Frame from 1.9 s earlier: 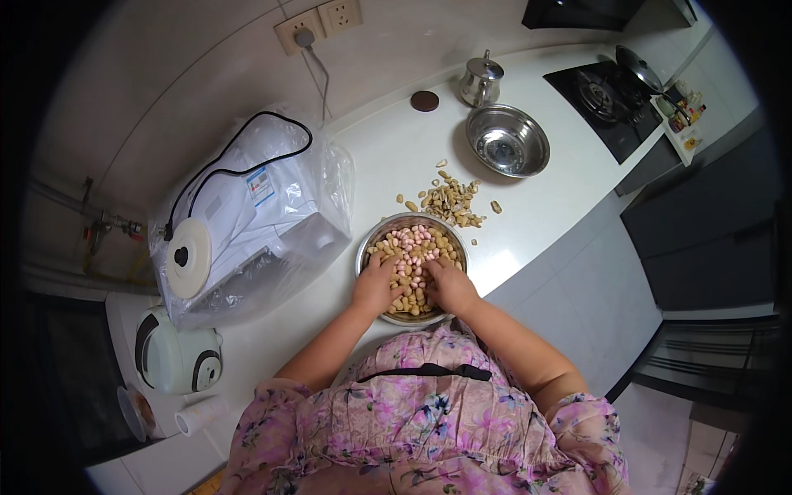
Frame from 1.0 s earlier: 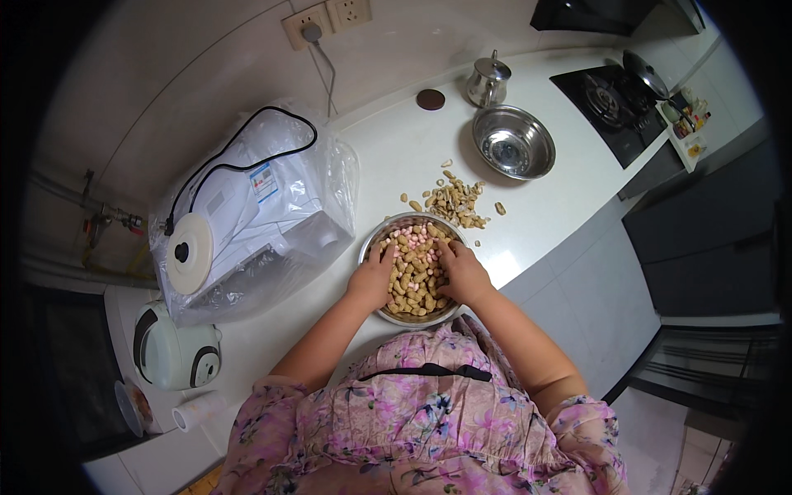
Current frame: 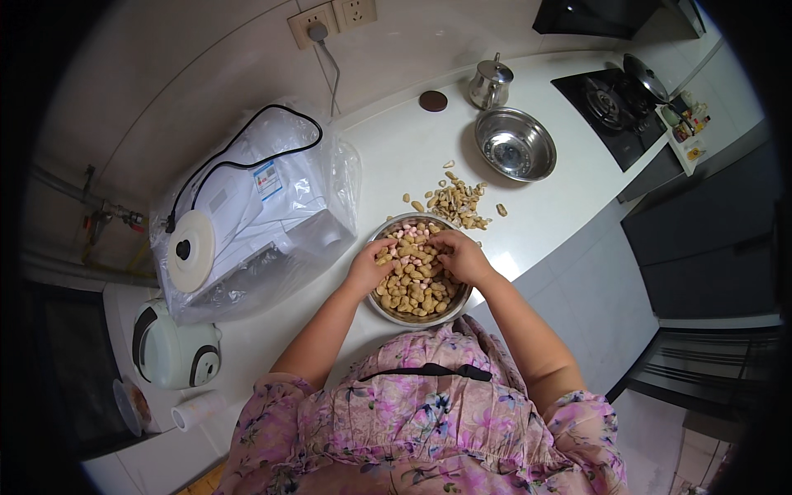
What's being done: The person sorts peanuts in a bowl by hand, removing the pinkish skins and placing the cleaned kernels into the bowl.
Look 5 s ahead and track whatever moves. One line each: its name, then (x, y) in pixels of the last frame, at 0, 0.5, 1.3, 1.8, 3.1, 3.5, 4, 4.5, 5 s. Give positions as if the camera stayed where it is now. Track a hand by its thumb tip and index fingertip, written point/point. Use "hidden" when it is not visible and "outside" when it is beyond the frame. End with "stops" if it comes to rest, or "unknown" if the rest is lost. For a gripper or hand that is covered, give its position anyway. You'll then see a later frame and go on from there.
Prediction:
left hand: (396, 265)/(394, 243) (397, 271)/(403, 246) (399, 303)/(402, 282) (396, 277)/(395, 260) (414, 279)/(420, 264) (413, 278)/(418, 269) (419, 275)/(426, 269) (412, 258)/(412, 247) (417, 256)/(415, 231)
right hand: (443, 257)/(434, 243) (431, 285)/(427, 267) (447, 276)/(447, 270) (425, 277)/(429, 275) (476, 213)/(476, 216) (463, 233)/(462, 230) (434, 244)/(436, 243) (473, 209)/(474, 203) (424, 253)/(421, 238)

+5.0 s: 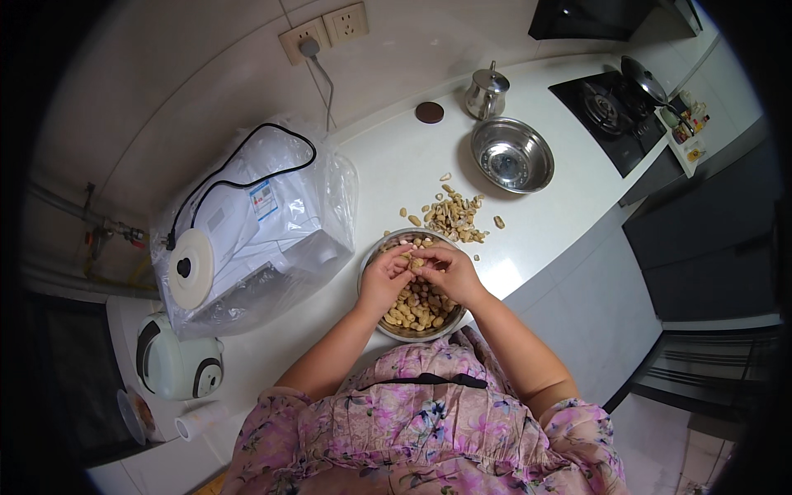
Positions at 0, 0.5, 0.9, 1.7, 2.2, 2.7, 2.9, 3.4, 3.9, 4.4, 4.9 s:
peanut in shell: (416, 262) (411, 265) (419, 275) (424, 276) (425, 272) (418, 277) (419, 269) (400, 260) (398, 265) (407, 269) (406, 269)
peanut shell half: hidden hidden hidden hidden hidden hidden hidden (437, 253) (468, 226) (491, 208) (491, 208)
left hand: (413, 272)/(411, 247) (407, 268)/(409, 258) (411, 268)/(416, 261) (423, 281)/(429, 261) (417, 270)/(425, 254) (411, 274)/(420, 266) (410, 266)/(419, 259) (393, 258)/(406, 249) (389, 259)/(398, 253) (398, 264)/(405, 259) (398, 265)/(405, 261)
right hand: (419, 269)/(416, 254) (421, 270)/(422, 254) (417, 285)/(418, 265) (424, 283)/(428, 271) (424, 280)/(429, 264) (423, 286)/(429, 278) (422, 275)/(422, 267) (439, 255)/(429, 257) (465, 231)/(464, 234) (410, 279)/(421, 260) (412, 271)/(416, 268)

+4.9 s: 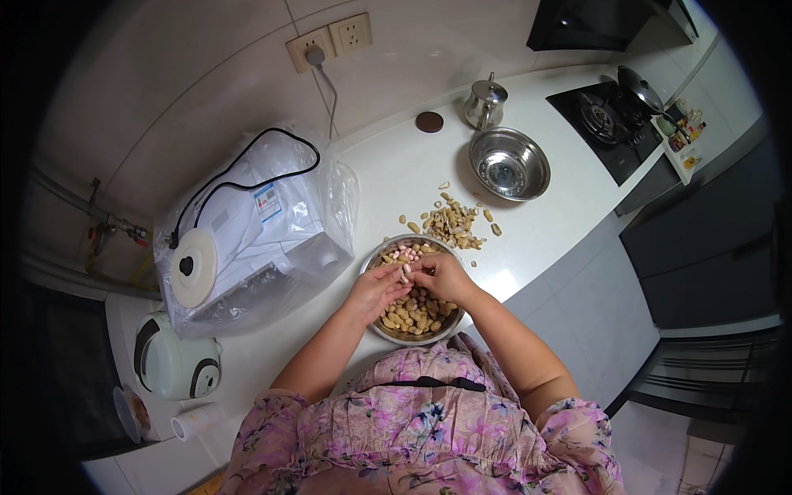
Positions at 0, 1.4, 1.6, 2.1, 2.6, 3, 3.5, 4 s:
left hand: (397, 270)/(404, 266) (397, 269)/(405, 267) (388, 264)/(393, 262) (402, 266)/(403, 261) (390, 279)/(387, 274) (385, 293)/(384, 284) (406, 288)/(409, 272) (404, 271)/(414, 269)
right hand: (410, 276)/(415, 273) (406, 290)/(407, 281) (416, 285)/(416, 273) (423, 271)/(424, 266) (457, 248)/(456, 246) (486, 235)/(486, 228) (420, 279)/(418, 276) (410, 290)/(411, 275)

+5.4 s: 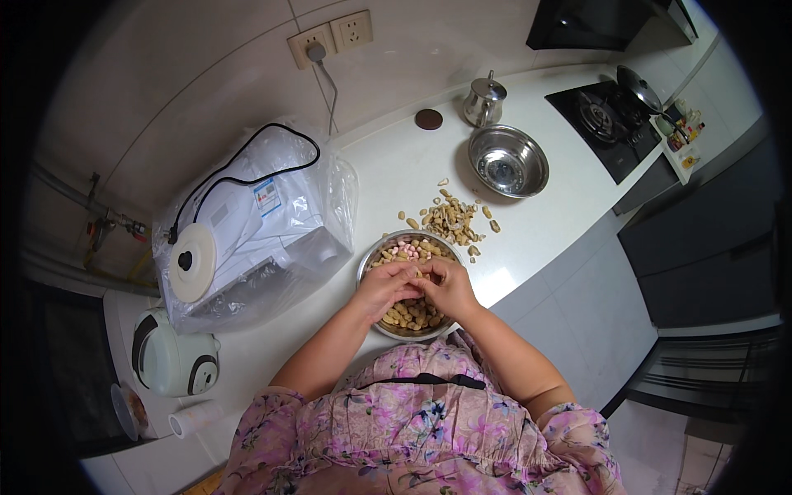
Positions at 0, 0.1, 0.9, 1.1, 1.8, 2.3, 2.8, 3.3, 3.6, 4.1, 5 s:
peanut in shell: (418, 273) (418, 272) (416, 265) (416, 267) (419, 264) (420, 274) (416, 270) (405, 268) (406, 262) (407, 258) (412, 267)
right hand: (415, 280)/(415, 265) (416, 278)/(414, 265) (423, 264)/(420, 258) (421, 268)/(420, 261) (428, 263)/(424, 257) (426, 267)/(423, 261) (425, 266)/(419, 256) (441, 253)/(437, 251) (482, 230)/(480, 223) (480, 220)/(481, 214) (418, 272)/(420, 263)

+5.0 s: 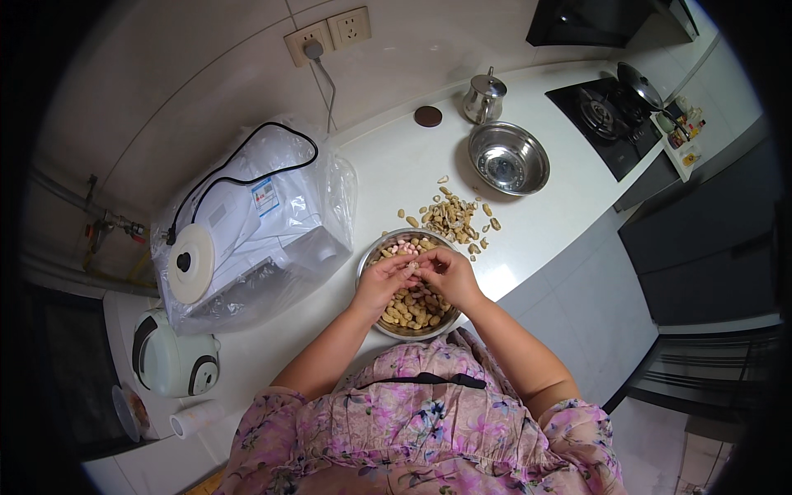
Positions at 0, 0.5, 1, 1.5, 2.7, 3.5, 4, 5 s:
left hand: (409, 269)/(416, 257) (404, 260)/(413, 262) (401, 260)/(410, 260) (401, 259)/(405, 254) (396, 254)/(406, 254) (398, 258)/(407, 256) (402, 260)/(411, 263) (383, 264)/(390, 258)
right hand: (418, 271)/(420, 262) (416, 269)/(419, 264) (415, 267)/(415, 259) (412, 266)/(416, 257) (429, 262)/(422, 261) (414, 272)/(412, 259) (415, 271)/(418, 266) (483, 228)/(482, 226)

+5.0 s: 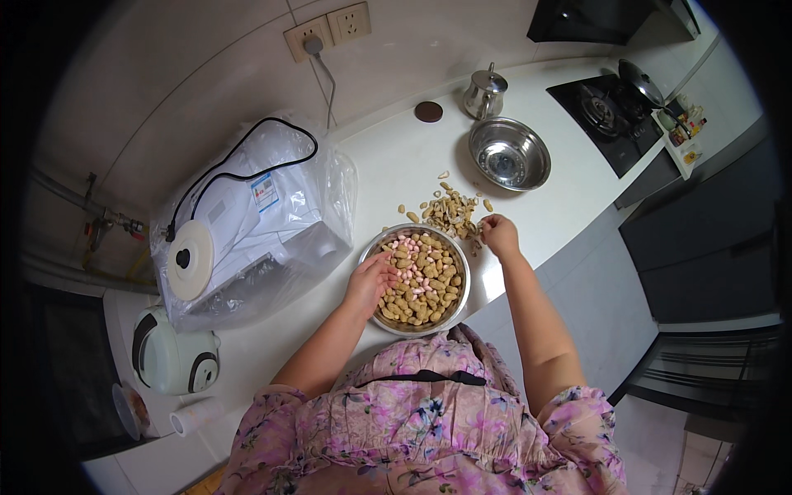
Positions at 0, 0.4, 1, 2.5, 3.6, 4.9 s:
peanut in shell: hidden hidden (430, 280) (415, 261) (402, 261) (397, 260)
left hand: (382, 261)/(389, 254) (380, 267)/(384, 257) (406, 273)/(410, 268) (406, 260)/(421, 268) (387, 249)/(399, 268) (385, 249)/(392, 267)
right hand: (482, 224)/(481, 222) (460, 238)/(460, 231) (438, 288)/(436, 278) (417, 264)/(420, 258) (411, 268)/(415, 260) (413, 274)/(414, 268)

